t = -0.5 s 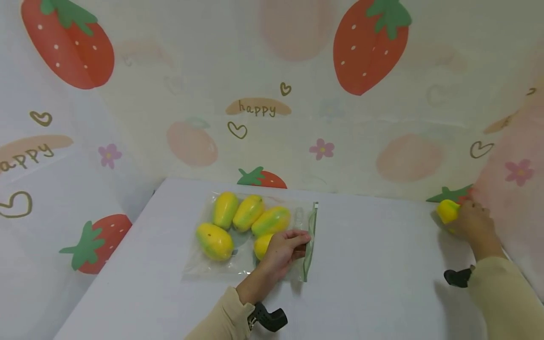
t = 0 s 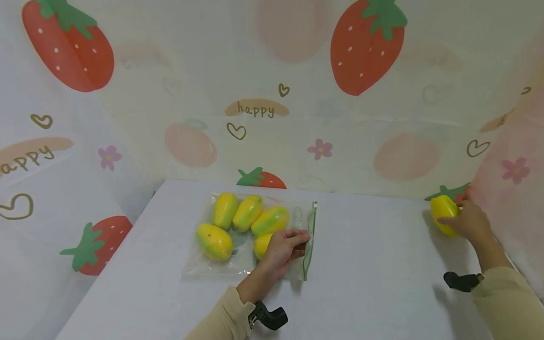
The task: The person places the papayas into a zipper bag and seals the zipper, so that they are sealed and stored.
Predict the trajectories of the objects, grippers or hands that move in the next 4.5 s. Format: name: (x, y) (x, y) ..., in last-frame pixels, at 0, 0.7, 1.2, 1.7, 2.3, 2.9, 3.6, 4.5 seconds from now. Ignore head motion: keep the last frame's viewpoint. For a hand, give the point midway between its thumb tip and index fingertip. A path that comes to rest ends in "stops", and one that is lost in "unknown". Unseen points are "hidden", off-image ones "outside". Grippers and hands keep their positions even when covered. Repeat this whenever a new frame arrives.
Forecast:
yellow papaya: (445, 215) (423, 218) (401, 222) (383, 226) (360, 231) (340, 241) (315, 229) (310, 225)
right hand: (433, 210) (411, 208) (390, 212) (370, 213) (345, 217) (324, 224) (311, 223) (309, 224)

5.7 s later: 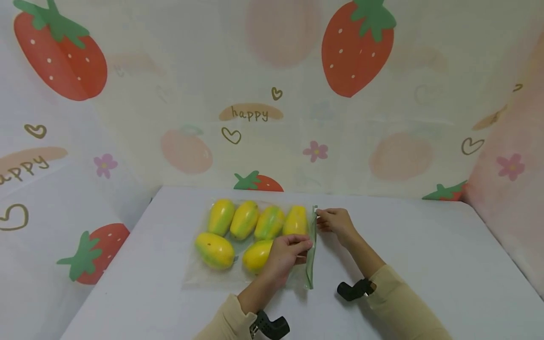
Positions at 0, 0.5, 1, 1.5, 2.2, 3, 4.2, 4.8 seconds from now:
left hand: (306, 235) (310, 238) (313, 254) (314, 282) (316, 220) (316, 193) (313, 201) (303, 187)
right hand: (310, 211) (309, 208) (311, 206) (313, 206) (313, 208) (314, 208) (314, 209) (320, 241)

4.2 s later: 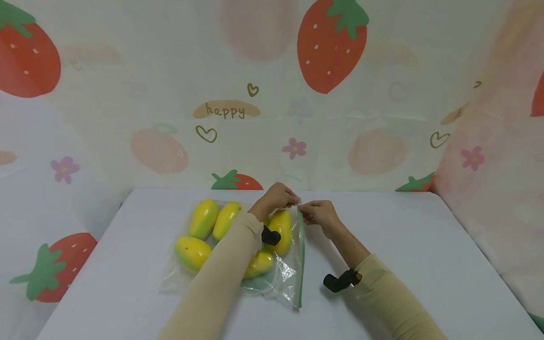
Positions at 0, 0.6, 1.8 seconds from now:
left hand: (293, 198) (283, 184) unknown
right hand: (294, 206) (301, 238) unknown

